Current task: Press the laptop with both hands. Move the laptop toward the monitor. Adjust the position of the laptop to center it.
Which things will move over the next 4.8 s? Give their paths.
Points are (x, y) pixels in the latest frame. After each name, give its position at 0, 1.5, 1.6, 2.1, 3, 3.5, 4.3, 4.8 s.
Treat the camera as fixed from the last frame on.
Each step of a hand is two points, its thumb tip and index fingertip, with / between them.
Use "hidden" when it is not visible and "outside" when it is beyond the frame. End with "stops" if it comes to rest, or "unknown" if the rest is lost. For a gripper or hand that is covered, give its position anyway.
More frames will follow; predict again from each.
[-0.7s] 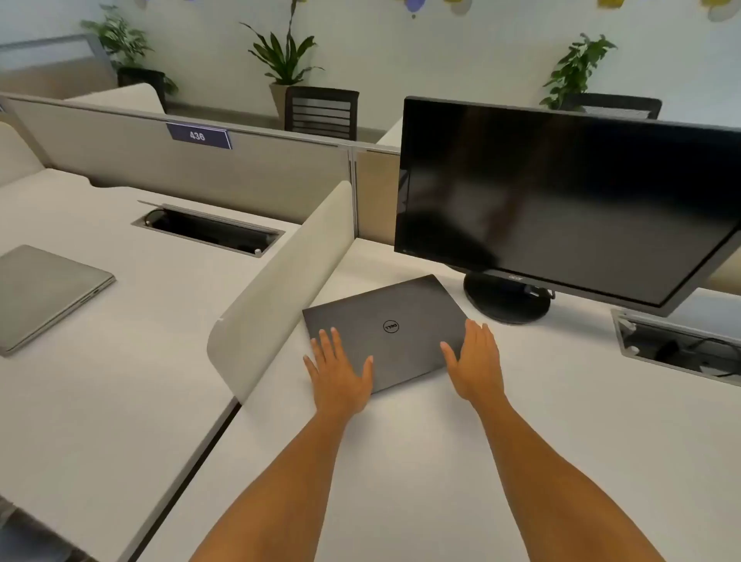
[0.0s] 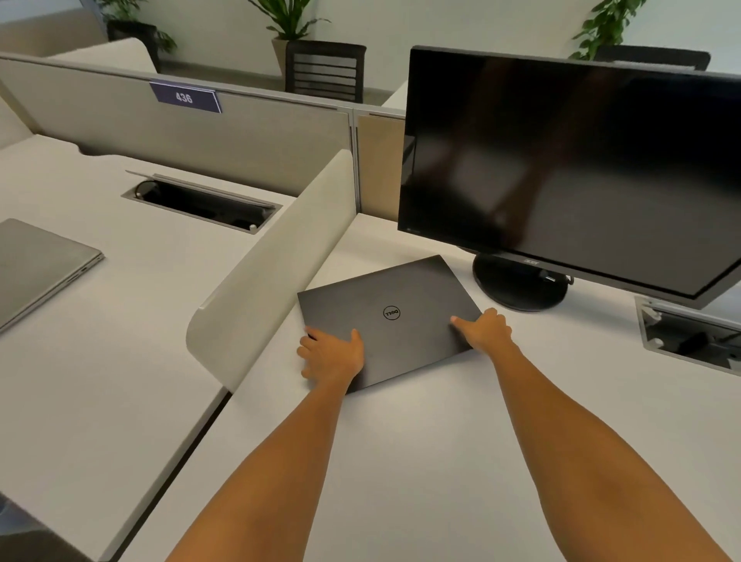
dark gray Dell laptop: (391, 315) (425, 392) (432, 403) (478, 481) (481, 529) (482, 537) (483, 543) (483, 543)
left hand: (351, 330)/(303, 333) (382, 402)/(328, 385) (390, 414)/(336, 394) (426, 480)/(369, 435) (424, 526)/(358, 468) (424, 530)/(357, 474) (412, 529)/(372, 456) (415, 534)/(370, 441)
right hand: (453, 317)/(486, 316) (502, 416)/(513, 417) (515, 431)/(524, 432) (578, 542)/(583, 543) outside outside outside/(621, 525) outside/(621, 534)

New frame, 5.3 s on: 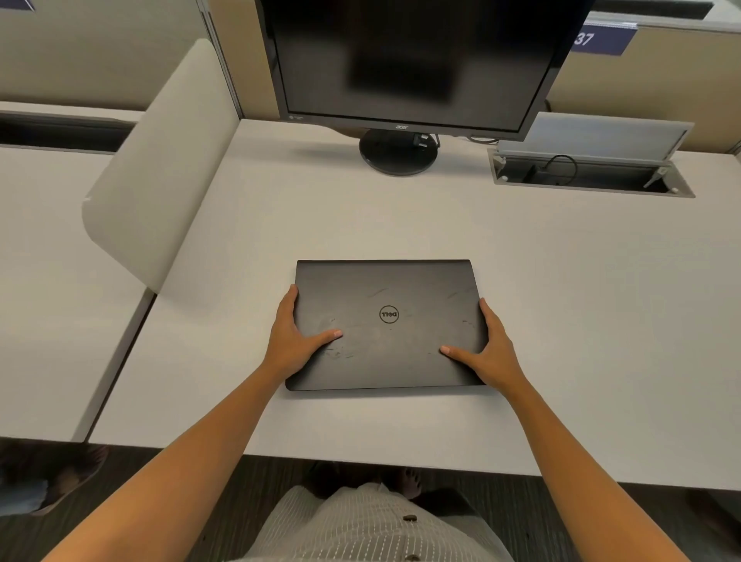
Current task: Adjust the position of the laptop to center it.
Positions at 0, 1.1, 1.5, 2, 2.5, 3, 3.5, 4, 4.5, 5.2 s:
left hand: (340, 331)/(294, 288) (342, 339)/(297, 292) (345, 331)/(302, 285) (344, 330)/(302, 285) (343, 330)/(301, 285) (344, 333)/(301, 288) (344, 333)/(300, 289) (344, 330)/(307, 286) (342, 332)/(306, 285) (355, 281)/(325, 241)
right hand: (443, 348)/(483, 301) (448, 361)/(486, 313) (450, 356)/(487, 309) (450, 357)/(483, 310) (450, 359)/(484, 311) (453, 359)/(485, 311) (453, 359)/(486, 312) (453, 358)/(488, 311) (453, 360)/(487, 312) (441, 298)/(474, 264)

